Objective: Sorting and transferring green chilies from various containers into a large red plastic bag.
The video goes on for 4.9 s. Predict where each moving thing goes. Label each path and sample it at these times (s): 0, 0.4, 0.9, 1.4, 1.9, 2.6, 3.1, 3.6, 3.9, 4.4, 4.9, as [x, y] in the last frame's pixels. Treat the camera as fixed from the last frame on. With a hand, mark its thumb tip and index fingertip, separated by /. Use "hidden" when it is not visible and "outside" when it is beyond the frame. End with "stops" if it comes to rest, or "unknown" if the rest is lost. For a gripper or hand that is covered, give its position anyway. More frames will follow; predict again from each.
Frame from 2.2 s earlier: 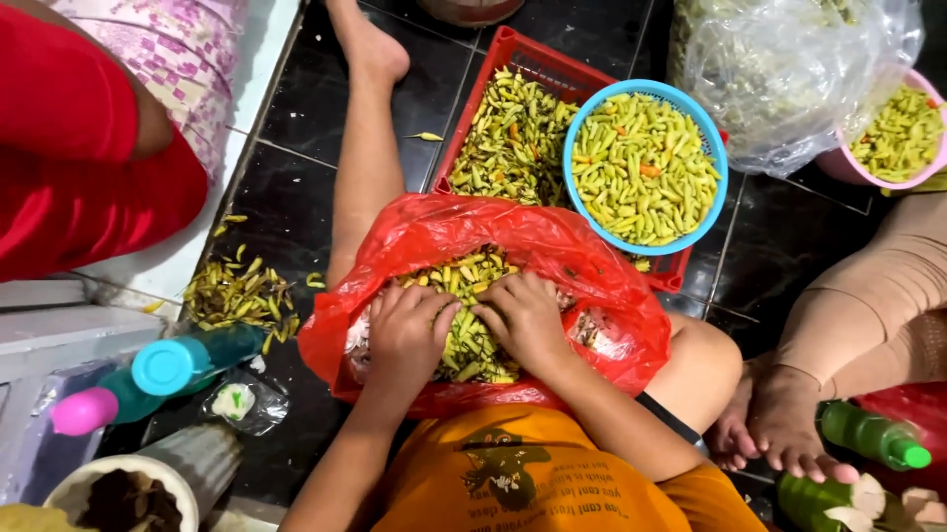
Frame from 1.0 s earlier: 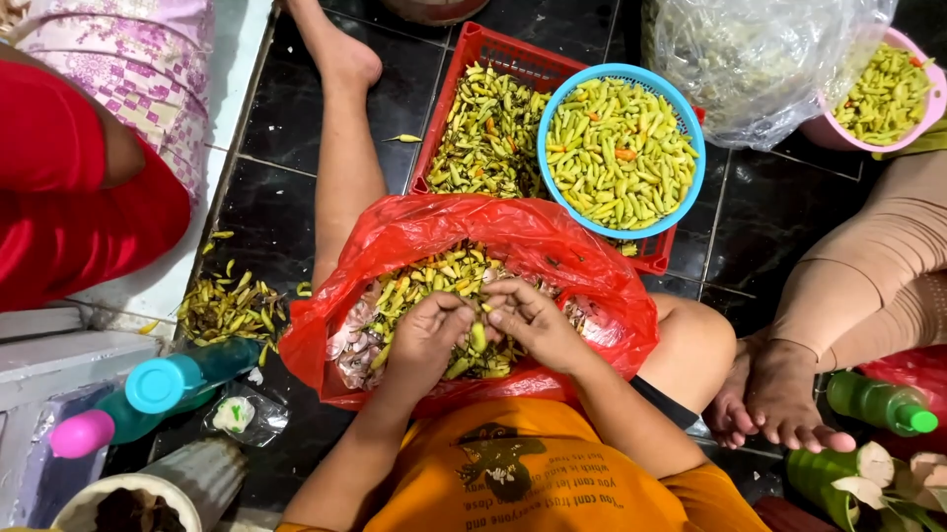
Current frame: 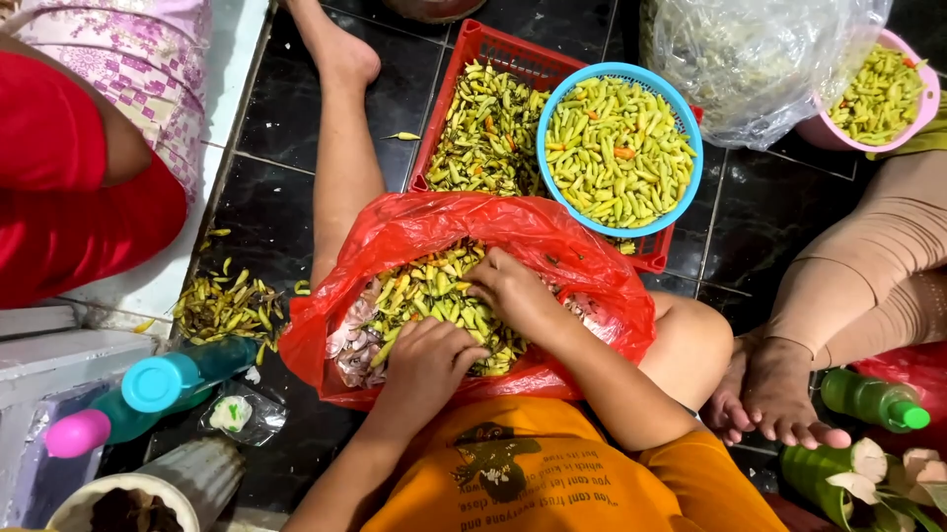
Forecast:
handful of green chilies: [483, 309] [479, 306] [496, 308] [486, 322] [476, 337] [486, 318] [493, 305] [485, 293] [485, 300] [478, 309] [483, 298]
left hand: [484, 347]/[472, 345] [479, 328]/[482, 322] [492, 347]/[491, 349] [466, 321]/[458, 310] [452, 334]/[456, 344] [448, 290]/[426, 280] [432, 298]/[425, 299] [460, 327]/[453, 324] [460, 323]/[464, 320] [454, 323]/[459, 323] [454, 320]/[449, 316]
right hand: [472, 290]/[468, 278] [482, 312]/[476, 302] [497, 293]/[491, 295] [462, 287]/[463, 268] [481, 338]/[470, 331] [458, 299]/[459, 284] [492, 310]/[489, 293] [495, 301]/[485, 285] [478, 304]/[479, 293] [480, 299]/[475, 299] [466, 311]/[469, 291]

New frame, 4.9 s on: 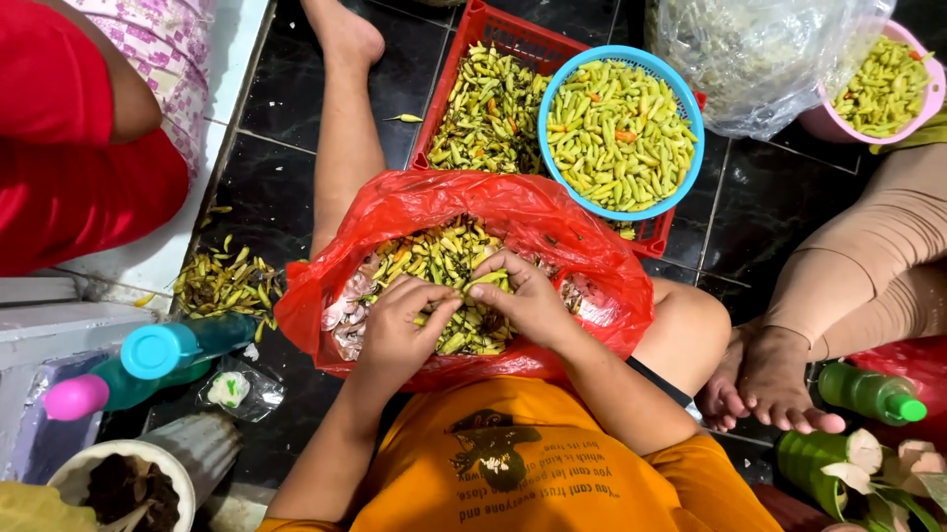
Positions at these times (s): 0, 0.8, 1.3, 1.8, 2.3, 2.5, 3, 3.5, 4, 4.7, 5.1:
handful of green chilies: [488, 281] [508, 283] [477, 311] [486, 310] [494, 311] [495, 315] [512, 292] [502, 296] [473, 304] [491, 308] [496, 309]
left hand: [459, 300]/[454, 297] [453, 326]/[427, 310] [454, 304]/[450, 313] [446, 300]/[453, 309] [452, 305]/[451, 308] [451, 303]/[451, 306] [418, 293]/[420, 285] [440, 304]/[439, 300] [445, 298]/[451, 308] [446, 305]/[449, 317] [457, 307]/[458, 317]
right hand: [471, 293]/[475, 274] [501, 281]/[499, 273] [454, 338]/[459, 302] [483, 304]/[470, 292] [469, 321]/[470, 317] [472, 318]/[474, 315] [498, 293]/[490, 275] [487, 295]/[481, 281] [460, 331]/[461, 305] [494, 324]/[481, 309] [480, 311]/[473, 301]

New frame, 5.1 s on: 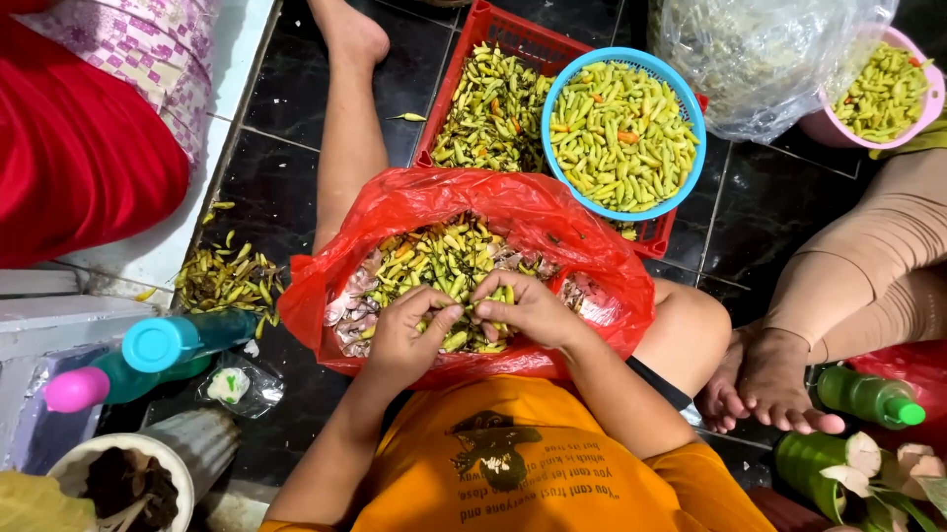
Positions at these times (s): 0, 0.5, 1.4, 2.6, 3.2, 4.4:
handful of green chilies: [497, 307] [503, 332] [508, 290] [511, 310] [546, 307] [549, 287]
left hand: [459, 305]/[459, 315] [415, 277]/[415, 276] [483, 301]/[479, 293] [486, 319]/[479, 309] [457, 260]/[465, 252] [478, 277]/[467, 271]
right hand: [481, 309]/[475, 300] [494, 339]/[486, 329] [495, 289]/[490, 277] [491, 320]/[492, 302] [548, 291]/[540, 294] [533, 279]/[529, 268]

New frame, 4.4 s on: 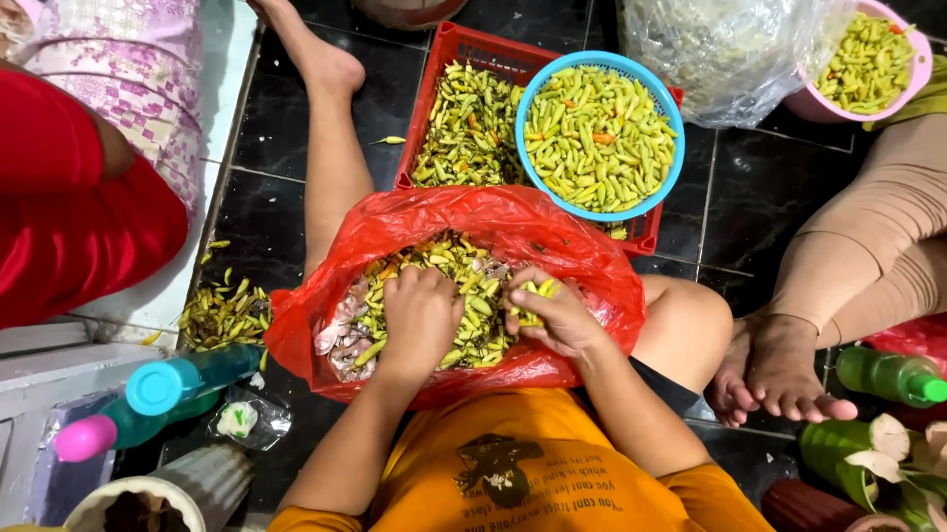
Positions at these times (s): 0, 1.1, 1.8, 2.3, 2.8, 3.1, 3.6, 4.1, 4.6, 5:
handful of green chilies: [534, 300] [527, 300] [509, 314] [539, 306] [510, 305] [495, 317] [548, 279] [601, 145] hidden hidden
left hand: [463, 297]/[452, 292] [450, 314]/[438, 303] [499, 342]/[497, 341] [470, 300]/[464, 288] [468, 307]/[458, 304] [466, 313]/[463, 324] [436, 301]/[439, 309] [394, 331]/[387, 320] [448, 327]/[463, 308] [459, 321]/[450, 313]
right hand: [517, 294]/[513, 283] [509, 292]/[508, 291] [506, 281]/[496, 302] [529, 286]/[524, 290] [484, 314]/[478, 292] [476, 332]/[470, 313] [533, 276]/[522, 262] [607, 141]/[604, 114] [583, 158]/[599, 122] [510, 300]/[511, 295]

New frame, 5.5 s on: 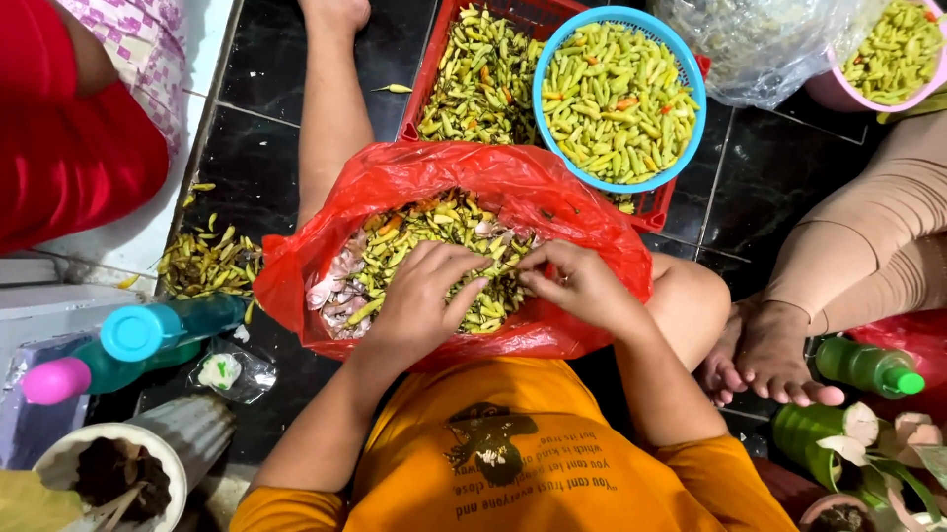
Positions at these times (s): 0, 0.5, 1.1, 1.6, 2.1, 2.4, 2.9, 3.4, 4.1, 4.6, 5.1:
spoiled chili scraps: hidden hidden [480, 324] [255, 288] hidden hidden hidden hidden hidden hidden hidden
small bunch of green chilies: hidden hidden hidden hidden hidden [504, 298] [495, 310] [487, 314] [495, 292] [500, 279] [506, 269]
left hand: [485, 282]/[487, 260] [449, 268]/[456, 250] [473, 292]/[495, 290] [248, 287]/[248, 264] [32, 313]/[69, 294] [187, 277]/[126, 269] [491, 304]/[483, 302] [474, 299]/[484, 308] [458, 296]/[464, 282] [477, 290]/[472, 261] [485, 292]/[488, 305]
right hand: [522, 286]/[519, 273] [530, 288]/[531, 276] [552, 301]/[546, 289] [535, 275]/[532, 255] [496, 293]/[497, 285] [516, 297]/[507, 289] [496, 317]/[493, 301] [488, 317]/[486, 309] [493, 285]/[494, 265] [509, 290]/[508, 272] [523, 256]/[509, 260]

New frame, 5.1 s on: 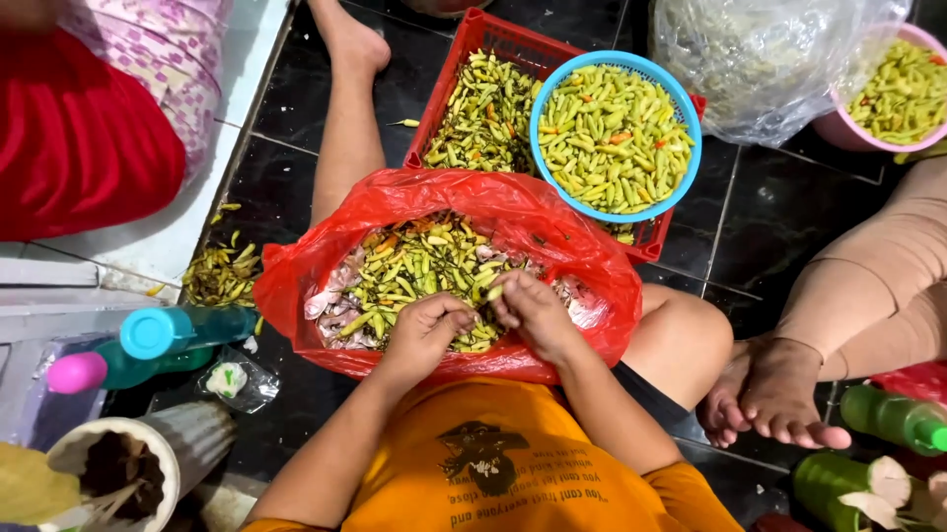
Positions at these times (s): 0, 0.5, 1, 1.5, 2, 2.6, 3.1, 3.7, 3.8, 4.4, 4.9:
small bunch of green chilies: [494, 293] [500, 297] [506, 302] [502, 317] hidden hidden hidden [464, 296] [468, 299] [516, 279] hidden
left hand: [469, 312]/[472, 325] [468, 363]/[461, 348] [476, 334]/[478, 323] [471, 336]/[476, 335] [458, 335]/[453, 334] [408, 296]/[423, 272] [176, 292]/[144, 274] [440, 308]/[445, 320] [435, 306]/[448, 321] [429, 327]/[435, 318] [437, 329]/[444, 321]
right hand: [511, 281]/[498, 285] [466, 314]/[473, 303] [486, 318]/[481, 297] [482, 321]/[485, 314] [439, 244]/[449, 236] [437, 310]/[430, 290] [425, 238]/[427, 232] [462, 292]/[456, 292] [465, 295]/[459, 296] [523, 257]/[516, 255] [469, 298]/[480, 290]

